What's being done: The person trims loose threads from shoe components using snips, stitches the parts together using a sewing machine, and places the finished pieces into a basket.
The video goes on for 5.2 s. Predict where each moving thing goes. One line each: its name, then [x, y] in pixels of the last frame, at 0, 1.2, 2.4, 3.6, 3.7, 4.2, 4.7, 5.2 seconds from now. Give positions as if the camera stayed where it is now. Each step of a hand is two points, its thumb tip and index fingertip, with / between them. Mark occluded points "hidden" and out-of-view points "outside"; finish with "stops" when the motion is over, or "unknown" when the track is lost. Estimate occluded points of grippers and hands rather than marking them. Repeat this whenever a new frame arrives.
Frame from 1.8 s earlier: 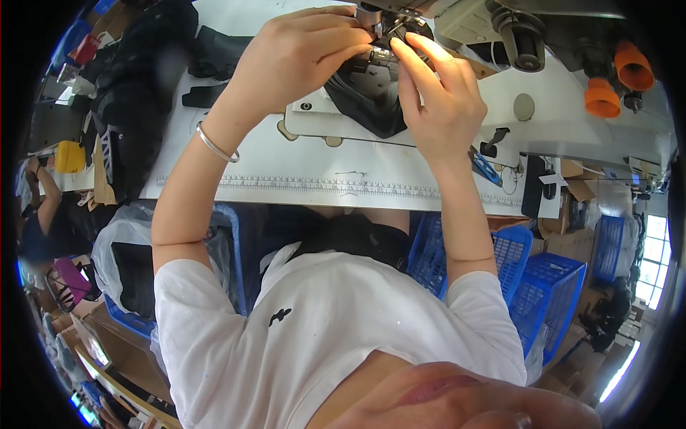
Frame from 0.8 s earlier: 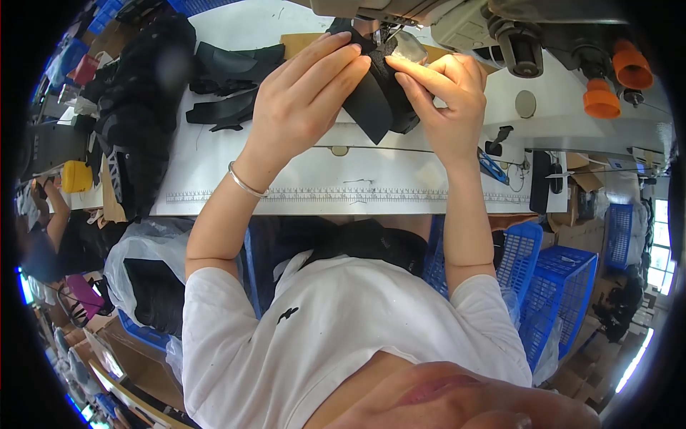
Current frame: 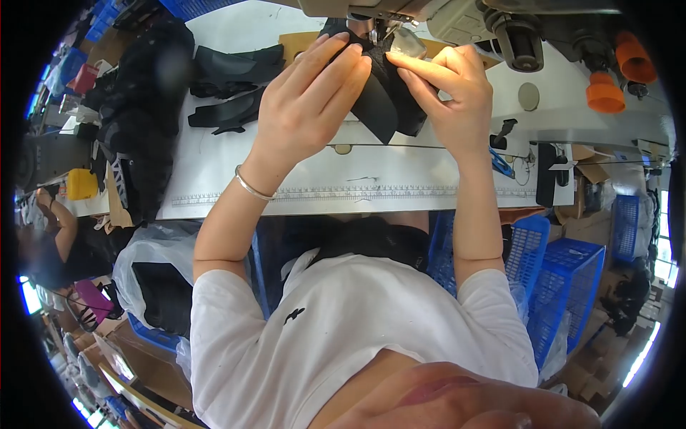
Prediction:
black shoe upper: [377, 88] [407, 74] [406, 68] [400, 69] [401, 70] [395, 74] [394, 84] [387, 88]
left hand: [349, 80]/[362, 61] [393, 104]/[389, 71] [399, 96]/[391, 66] [376, 91]/[378, 65] [374, 88]/[377, 63] [359, 80]/[372, 59] [357, 79]/[369, 58] [352, 76]/[369, 55]
right hand: [403, 73]/[392, 54] [420, 63]/[412, 46] [435, 62]/[437, 51] [426, 91]/[413, 56] [420, 96]/[409, 58] [414, 110]/[405, 63] [412, 89]/[396, 57] [401, 99]/[394, 62]

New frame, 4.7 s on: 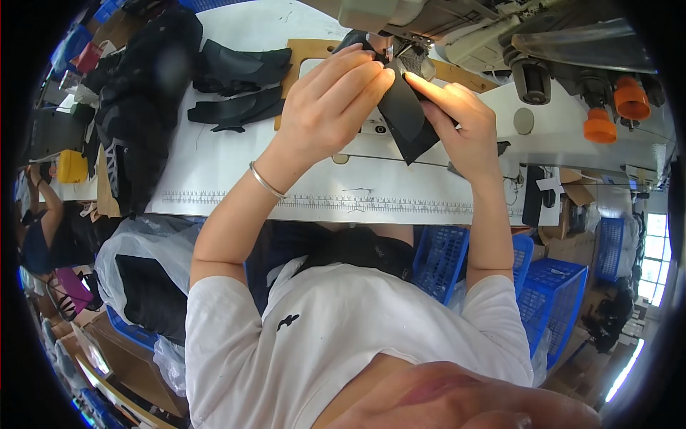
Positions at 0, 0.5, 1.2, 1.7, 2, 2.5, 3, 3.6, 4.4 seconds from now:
black shoe upper: [403, 101] [395, 103] [397, 108] [400, 111] [400, 113] [404, 108] [406, 104] [409, 75] [417, 86]
left hand: [368, 92]/[384, 73] [362, 89]/[383, 70] [354, 89]/[380, 72] [350, 84]/[374, 72] [351, 85]/[372, 74] [358, 85]/[371, 73] [353, 76]/[375, 61] [356, 78]/[376, 64] [355, 77]/[386, 65]
right hand: [418, 106]/[407, 75] [406, 115]/[404, 79] [401, 145]/[409, 107] [405, 139]/[413, 101] [409, 131]/[415, 96] [414, 115]/[419, 83] [413, 102]/[418, 71] [412, 116]/[398, 84] [438, 84]/[412, 59]

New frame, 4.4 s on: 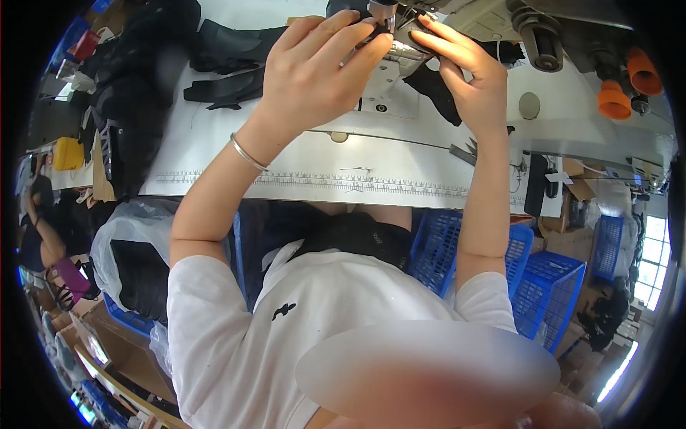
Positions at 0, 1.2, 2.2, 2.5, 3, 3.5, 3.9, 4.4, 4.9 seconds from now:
black shoe upper: [420, 59] [156, 109] [155, 163] [160, 159] [167, 201] [120, 169] [116, 180] [119, 148] [138, 114]
left hand: [355, 49]/[388, 36] [159, 131]/[159, 105] [151, 189]/[149, 150] [166, 187]/[162, 149] [148, 260]/[135, 205] [131, 218]/[105, 220] [124, 244]/[105, 228] [137, 198]/[107, 193] [178, 144]/[131, 136]
right hand: [442, 60]/[416, 32] [313, 140]/[286, 126] [127, 145]/[141, 140] [139, 143]/[153, 135] [254, 161]/[235, 181] [145, 148]/[154, 150] [144, 176]/[154, 175] [144, 147]/[150, 144] [371, 240]/[367, 232]

